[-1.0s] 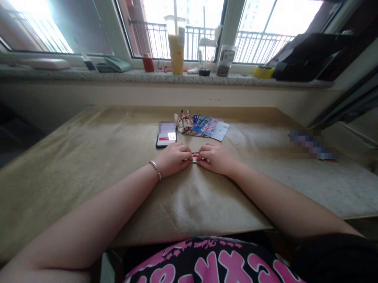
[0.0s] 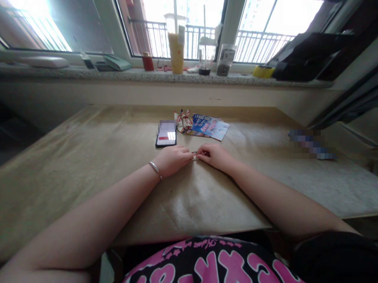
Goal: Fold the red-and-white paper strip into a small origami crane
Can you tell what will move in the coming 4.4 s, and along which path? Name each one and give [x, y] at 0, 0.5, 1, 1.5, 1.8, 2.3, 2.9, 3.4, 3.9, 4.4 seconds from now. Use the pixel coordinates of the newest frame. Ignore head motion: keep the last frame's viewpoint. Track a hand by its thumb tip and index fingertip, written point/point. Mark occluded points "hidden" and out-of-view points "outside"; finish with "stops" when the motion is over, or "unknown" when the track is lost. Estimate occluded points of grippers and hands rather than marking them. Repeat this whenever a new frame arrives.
left hand: [191, 160]/[188, 161] [190, 158]/[189, 160] [190, 158]/[193, 159] [190, 158]/[193, 159] [190, 157]/[192, 159] [189, 160]/[191, 159] [190, 161]/[192, 159] [188, 161]/[190, 160] [185, 160]/[188, 162] [183, 160]/[183, 164]

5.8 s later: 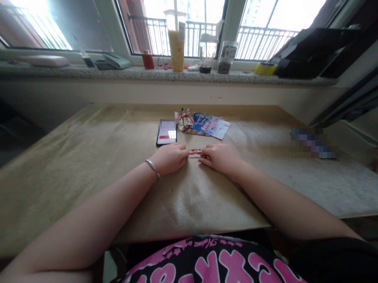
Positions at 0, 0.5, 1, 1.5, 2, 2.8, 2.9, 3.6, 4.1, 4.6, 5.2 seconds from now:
left hand: [185, 158]/[185, 159] [190, 157]/[193, 154] [190, 153]/[193, 153] [190, 151]/[192, 151] [192, 151]/[191, 151] [190, 153]/[191, 150] [191, 154]/[191, 151] [190, 154]/[188, 157] [190, 156]/[189, 156] [188, 153]/[189, 153] [191, 153]/[193, 156]
right hand: [200, 159]/[203, 157] [197, 157]/[198, 156] [198, 152]/[198, 153] [198, 150]/[198, 151] [197, 150]/[197, 150] [197, 154]/[199, 154] [197, 155]/[199, 154] [199, 156]/[199, 156] [204, 155]/[205, 157] [202, 151]/[202, 150] [200, 154]/[200, 153]

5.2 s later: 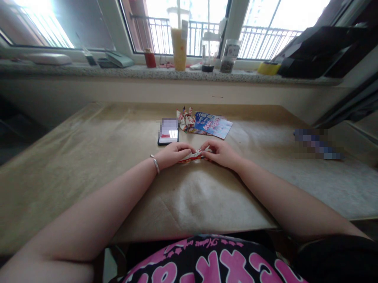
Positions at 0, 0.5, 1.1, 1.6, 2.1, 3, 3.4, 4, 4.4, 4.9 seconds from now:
left hand: [192, 152]/[195, 155] [194, 154]/[197, 153] [192, 155]/[195, 156] [191, 158]/[196, 157] [192, 159]/[196, 158] [193, 162]/[196, 157] [194, 164]/[200, 156] [197, 165]/[202, 157] [197, 165]/[201, 157] [194, 163]/[196, 158]
right hand: [202, 154]/[202, 152] [204, 151]/[204, 152] [199, 155]/[200, 155] [200, 156]/[200, 158] [199, 159]/[200, 159] [202, 154]/[202, 155] [203, 154]/[202, 155] [202, 150]/[198, 147] [202, 150]/[197, 144] [203, 157]/[199, 157]

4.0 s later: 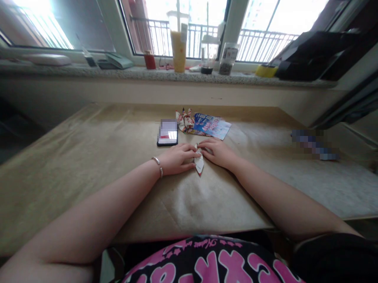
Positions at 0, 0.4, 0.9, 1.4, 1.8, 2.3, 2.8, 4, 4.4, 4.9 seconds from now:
left hand: [196, 166]/[201, 158] [196, 166]/[200, 158] [193, 163]/[195, 158] [192, 162]/[195, 158] [193, 163]/[194, 158] [195, 160]/[191, 159] [196, 156]/[191, 158] [191, 157]/[191, 156] [192, 157]/[196, 157] [193, 157]/[196, 159]
right hand: [202, 151]/[197, 148] [201, 151]/[196, 145] [202, 158]/[198, 158] [203, 159]/[201, 160] [204, 158]/[202, 160] [202, 158]/[201, 159] [200, 158]/[201, 159] [200, 153]/[202, 155] stops

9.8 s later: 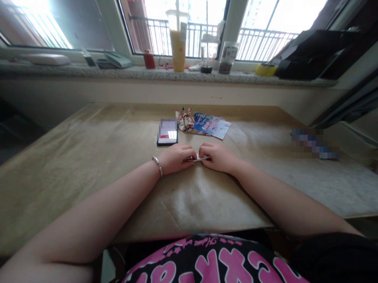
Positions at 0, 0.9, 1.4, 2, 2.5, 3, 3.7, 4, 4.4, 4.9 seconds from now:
red-and-white folded origami paper: [198, 159] [199, 160] [195, 159] [195, 152] stops
left hand: [194, 163]/[194, 161] [189, 154]/[192, 157] [190, 156]/[191, 156] [193, 160]/[190, 157] [193, 155]/[189, 156] [192, 153]/[189, 154] [191, 153]/[191, 149] [192, 154]/[195, 154] [194, 154]/[196, 155] [192, 154]/[193, 154]
right hand: [204, 160]/[202, 160] [204, 157]/[198, 157] [201, 159]/[201, 159] [202, 157]/[201, 158] [201, 157]/[201, 157] [199, 154]/[201, 156] [197, 152]/[201, 155] [197, 152]/[202, 153] stops

